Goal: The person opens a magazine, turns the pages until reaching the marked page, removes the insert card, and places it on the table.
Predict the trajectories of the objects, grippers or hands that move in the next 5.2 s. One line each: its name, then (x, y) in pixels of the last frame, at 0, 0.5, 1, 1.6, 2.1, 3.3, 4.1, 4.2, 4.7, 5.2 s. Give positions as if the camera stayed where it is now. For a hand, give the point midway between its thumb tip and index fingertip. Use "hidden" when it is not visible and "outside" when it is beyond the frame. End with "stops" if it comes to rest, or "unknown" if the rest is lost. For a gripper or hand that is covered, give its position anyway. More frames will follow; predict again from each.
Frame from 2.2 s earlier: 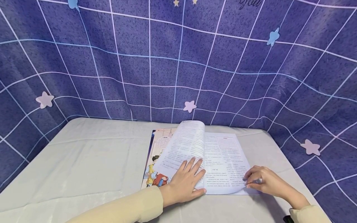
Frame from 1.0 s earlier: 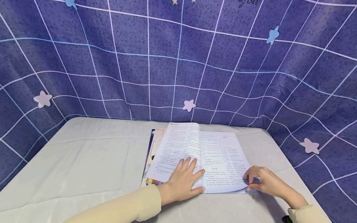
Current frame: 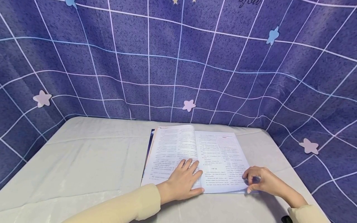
right hand: (246, 189) (243, 189) (242, 185) (245, 178) (244, 174) (241, 167) (242, 159) (242, 158) (243, 158) (239, 166)

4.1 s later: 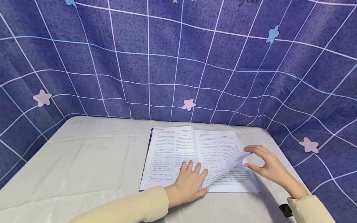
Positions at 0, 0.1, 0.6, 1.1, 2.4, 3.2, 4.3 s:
left hand: (204, 179) (204, 179) (204, 178) (204, 176) (206, 173) (202, 173) (204, 177)
right hand: (241, 158) (242, 157) (242, 157) (238, 165) (236, 178) (235, 182) (238, 185)

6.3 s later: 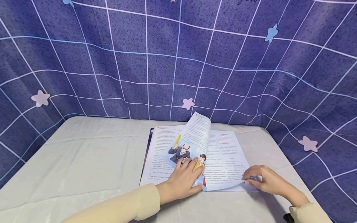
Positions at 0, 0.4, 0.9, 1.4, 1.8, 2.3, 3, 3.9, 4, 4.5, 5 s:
right hand: (241, 181) (242, 183) (242, 183) (242, 185) (241, 185) (239, 183) (240, 180) (243, 173) (243, 172) (241, 168) (240, 165)

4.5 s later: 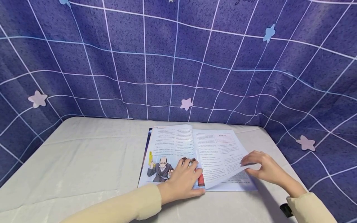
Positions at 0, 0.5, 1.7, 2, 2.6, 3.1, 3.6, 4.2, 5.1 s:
left hand: (199, 182) (202, 181) (200, 178) (200, 176) (202, 172) (203, 171) (202, 171) (202, 174) (198, 174)
right hand: (240, 168) (238, 165) (238, 155) (240, 152) (237, 159) (235, 166) (234, 170) (235, 177) (235, 183)

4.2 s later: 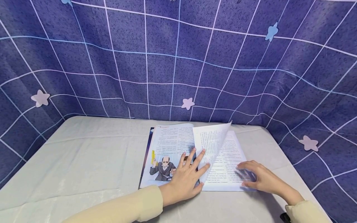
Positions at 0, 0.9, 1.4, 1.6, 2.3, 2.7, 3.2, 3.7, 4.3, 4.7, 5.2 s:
left hand: (203, 174) (200, 174) (199, 174) (200, 174) (199, 174) (199, 175) (198, 175) (198, 175) (197, 176) (198, 177) (199, 180)
right hand: (236, 177) (237, 183) (238, 183) (238, 183) (240, 180) (241, 179) (241, 180) (240, 177) (241, 172) (240, 168) (239, 165)

